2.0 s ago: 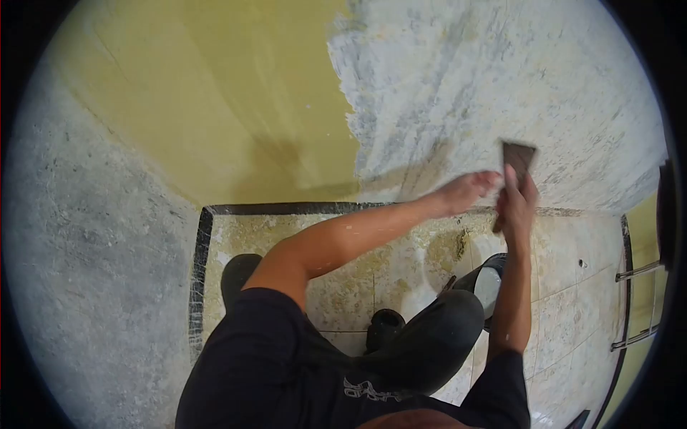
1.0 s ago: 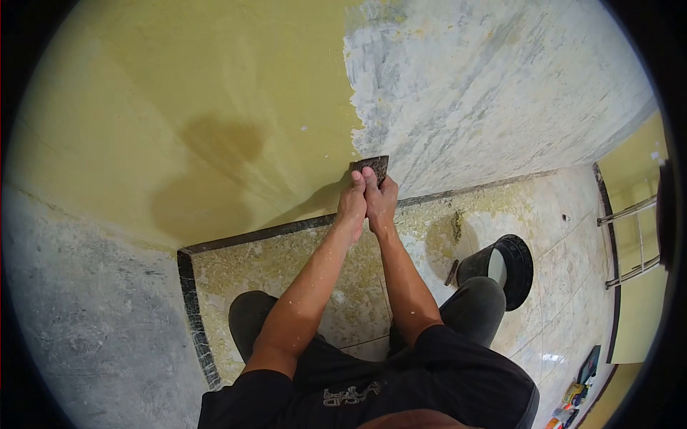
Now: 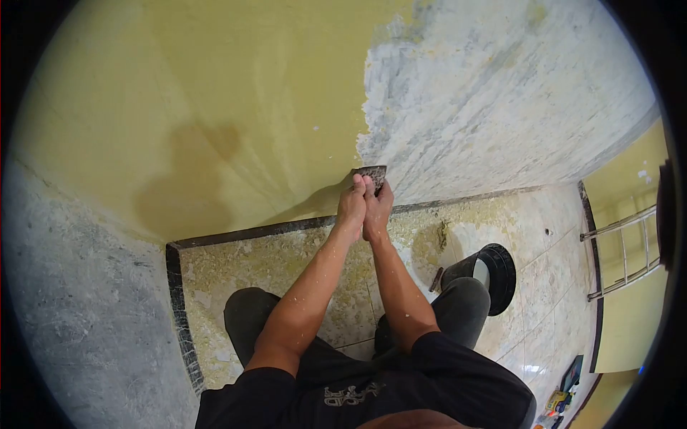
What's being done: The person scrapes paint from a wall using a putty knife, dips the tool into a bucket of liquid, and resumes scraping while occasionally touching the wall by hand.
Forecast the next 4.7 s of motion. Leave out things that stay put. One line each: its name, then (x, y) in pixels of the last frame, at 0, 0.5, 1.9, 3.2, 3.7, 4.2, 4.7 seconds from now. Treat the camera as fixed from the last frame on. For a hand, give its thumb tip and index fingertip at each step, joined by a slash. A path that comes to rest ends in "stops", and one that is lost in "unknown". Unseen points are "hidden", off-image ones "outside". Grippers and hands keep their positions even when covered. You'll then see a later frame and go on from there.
metal putty knife with wooden handle: (371, 180) (366, 183) (376, 160) (389, 150) (386, 140) (387, 143) (387, 151)
left hand: (357, 173)/(370, 184) (355, 176)/(360, 194) (365, 155)/(364, 182) (374, 146)/(389, 167) (368, 140)/(384, 162) (365, 137)/(382, 158) (369, 143)/(386, 165)
right hand: (366, 176)/(366, 179) (363, 183)/(359, 183) (370, 163)/(367, 164) (388, 155)/(388, 151) (383, 147)/(384, 145) stops

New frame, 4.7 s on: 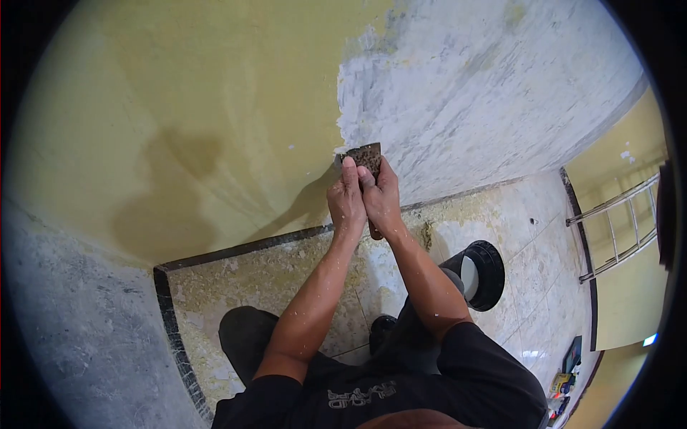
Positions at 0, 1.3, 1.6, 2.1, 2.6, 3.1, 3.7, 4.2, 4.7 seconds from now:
metal putty knife with wooden handle: (365, 163) (349, 174) (337, 153) (339, 162) (345, 182) (343, 184) (336, 185) (341, 183) (343, 185)
left hand: (345, 157)/(364, 177) (329, 170)/(351, 185) (324, 154)/(341, 172) (324, 161)/(342, 183) (330, 180)/(345, 192) (332, 177)/(336, 194) (322, 176)/(328, 194) (331, 173)/(332, 193) (332, 178)/(334, 199)
right hand: (359, 165)/(359, 161) (346, 178)/(349, 176) (339, 165)/(341, 161) (338, 169)/(341, 165) (342, 187)/(343, 186) (339, 184)/(340, 181) (332, 182)/(331, 182) (339, 179)/(336, 177) (344, 181)/(338, 184)

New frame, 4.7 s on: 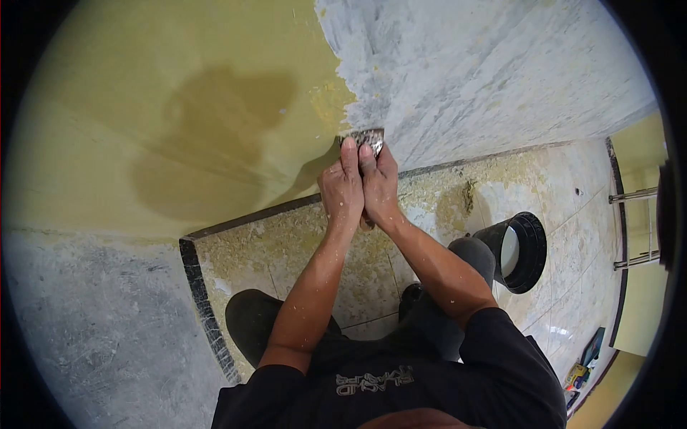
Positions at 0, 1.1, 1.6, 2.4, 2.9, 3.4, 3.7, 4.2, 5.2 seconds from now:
metal putty knife with wooden handle: (365, 147) (369, 128) (366, 145) (386, 154) (450, 124) (442, 127) (426, 138) (396, 118) (391, 107)
left hand: (349, 139)/(356, 162) (355, 126)/(361, 147) (352, 138)/(357, 160) (370, 142)/(380, 152) (378, 120)/(358, 79) (392, 53)/outside (359, 145)/(286, 119) (369, 119)/(393, 121) (362, 113)/(393, 118)
right hand: (365, 143)/(358, 146) (368, 133)/(370, 136) (364, 141)/(365, 143) (388, 150)/(383, 152) (444, 121)/(440, 118) (438, 123)/(432, 121) (418, 133)/(419, 141) (384, 116)/(398, 120) (379, 111)/(395, 117)

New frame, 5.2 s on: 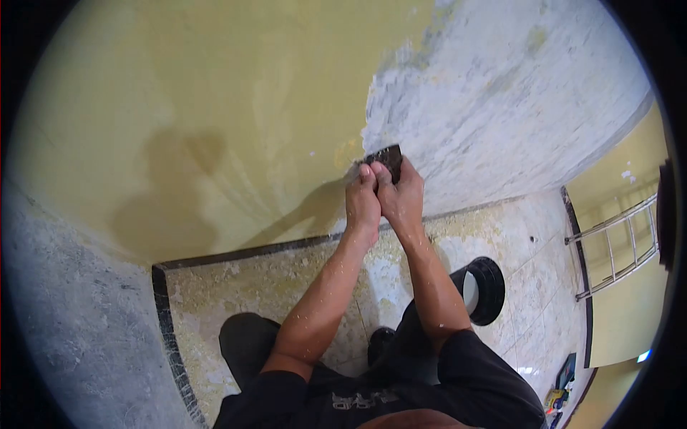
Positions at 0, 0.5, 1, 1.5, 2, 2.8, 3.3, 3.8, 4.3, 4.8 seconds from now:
metal putty knife with wooden handle: (385, 164) (375, 148) (376, 183) (368, 161) (378, 158) (383, 157) (381, 164) (368, 171) (374, 189) (371, 192)
left hand: (363, 166)/(383, 173) (352, 154)/(367, 157) (349, 176)/(368, 183) (348, 166)/(369, 174) (355, 161)/(377, 174) (359, 162)/(380, 173) (354, 157)/(376, 171) (349, 172)/(369, 185) (354, 185)/(368, 196) (346, 180)/(357, 189)
right hand: (379, 165)/(388, 171) (370, 153)/(378, 159) (365, 178)/(373, 181) (364, 167)/(370, 169) (371, 164)/(379, 169) (376, 160)/(384, 166) (371, 158)/(380, 164) (362, 174)/(371, 176) (368, 187)/(374, 191) (363, 186)/(367, 189)

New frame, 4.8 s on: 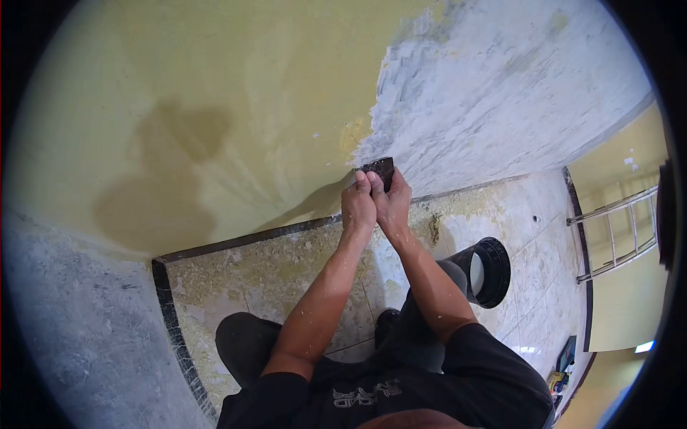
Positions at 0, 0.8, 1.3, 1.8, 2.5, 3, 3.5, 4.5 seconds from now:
metal putty knife with wooden handle: (379, 174) (373, 158) (372, 151) (362, 158) (364, 164) (376, 171) (448, 161) (369, 181)
left hand: (352, 162)/(363, 171) (351, 158)/(365, 171) (346, 143)/(360, 160) (339, 152)/(350, 162) (345, 146)/(353, 160) (367, 175)/(352, 165) (345, 184)/(362, 156) (357, 185)/(366, 186)
right hand: (371, 167)/(374, 171) (364, 161)/(369, 164) (362, 149)/(365, 152) (356, 160)/(359, 160) (361, 155)/(357, 161) (388, 195)/(392, 165) (446, 176)/(441, 165) (371, 186)/(381, 185)

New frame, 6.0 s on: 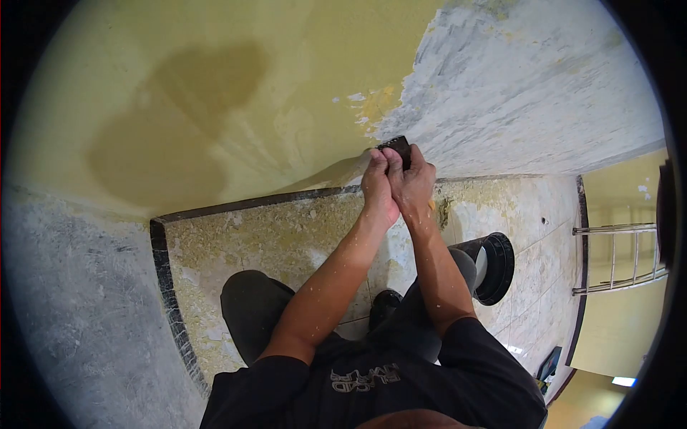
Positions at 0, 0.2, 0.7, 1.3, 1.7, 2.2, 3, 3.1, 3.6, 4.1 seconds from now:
metal putty knife with wooden handle: (396, 153) (391, 154) (383, 144) (381, 162) (379, 159) (372, 161) (365, 167) (367, 167) (358, 169) (358, 168)
left hand: (372, 151)/(388, 150) (369, 151)/(386, 151) (364, 144)/(376, 140) (363, 160)/(375, 160) (360, 156)/(373, 161) (355, 158)/(367, 160) (354, 161)/(362, 166) (354, 161)/(364, 168) (353, 163)/(353, 178) (351, 160)/(350, 176)
right hand: (389, 148)/(400, 157) (384, 150)/(397, 160) (379, 142)/(385, 149) (376, 158)/(377, 164) (373, 155)/(371, 160) (369, 155)/(364, 159) (365, 165)/(358, 168) (370, 169)/(358, 170) (360, 174)/(348, 181) (359, 170)/(347, 176)

